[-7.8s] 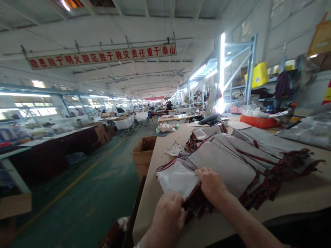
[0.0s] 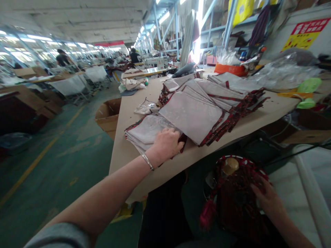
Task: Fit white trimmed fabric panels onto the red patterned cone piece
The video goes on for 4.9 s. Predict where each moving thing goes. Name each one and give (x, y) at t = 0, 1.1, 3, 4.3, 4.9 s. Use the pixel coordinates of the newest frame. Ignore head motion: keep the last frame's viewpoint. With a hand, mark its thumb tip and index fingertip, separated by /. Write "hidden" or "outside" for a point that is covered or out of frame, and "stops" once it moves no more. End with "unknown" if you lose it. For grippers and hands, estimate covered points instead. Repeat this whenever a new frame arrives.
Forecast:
red patterned fabric pouch with white lining: (239, 200) (243, 209) stops
red patterned fabric pouch with white lining: (150, 130) (152, 145) (189, 166) (230, 178) (216, 174)
left hand: (182, 143)/(178, 141) (161, 167)/(151, 144) (206, 193)/(201, 190) (219, 169)/(219, 163) (207, 167)/(204, 163)
right hand: (251, 185)/(251, 178) (168, 143)/(166, 146) (217, 213)/(214, 217) unknown

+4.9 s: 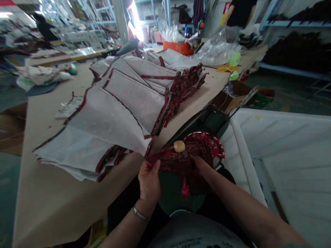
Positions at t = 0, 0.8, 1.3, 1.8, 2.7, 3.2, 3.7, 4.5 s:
red patterned fabric pouch with white lining: (173, 160) (187, 168) (196, 173) (190, 185) stops
red patterned fabric pouch with white lining: (111, 121) (111, 121) (124, 131) (111, 138) (172, 190) (177, 146) (180, 161) (172, 157)
left hand: (159, 159)/(157, 156) (148, 177)/(146, 178) (154, 161)/(155, 158) (131, 175)/(136, 178) (167, 182)/(166, 188) (170, 143)/(169, 145) (169, 154)/(176, 155) (159, 161)/(163, 160)

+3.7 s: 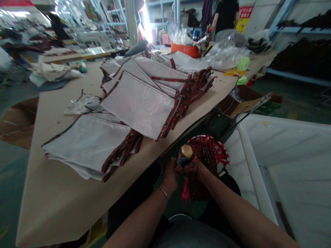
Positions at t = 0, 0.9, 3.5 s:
red patterned fabric pouch with white lining: (186, 165) (178, 161) (199, 184)
left hand: (175, 156)/(181, 158) (165, 164)/(169, 162) (102, 168)/(107, 163)
right hand: (187, 158)/(184, 160) (193, 166)/(191, 156) (207, 181)/(204, 175)

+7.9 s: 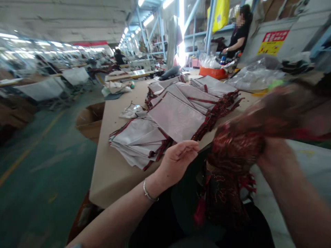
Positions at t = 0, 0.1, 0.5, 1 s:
left hand: (194, 153)/(198, 150) (178, 152)/(182, 152) (155, 130)/(155, 130) (155, 132)/(156, 132)

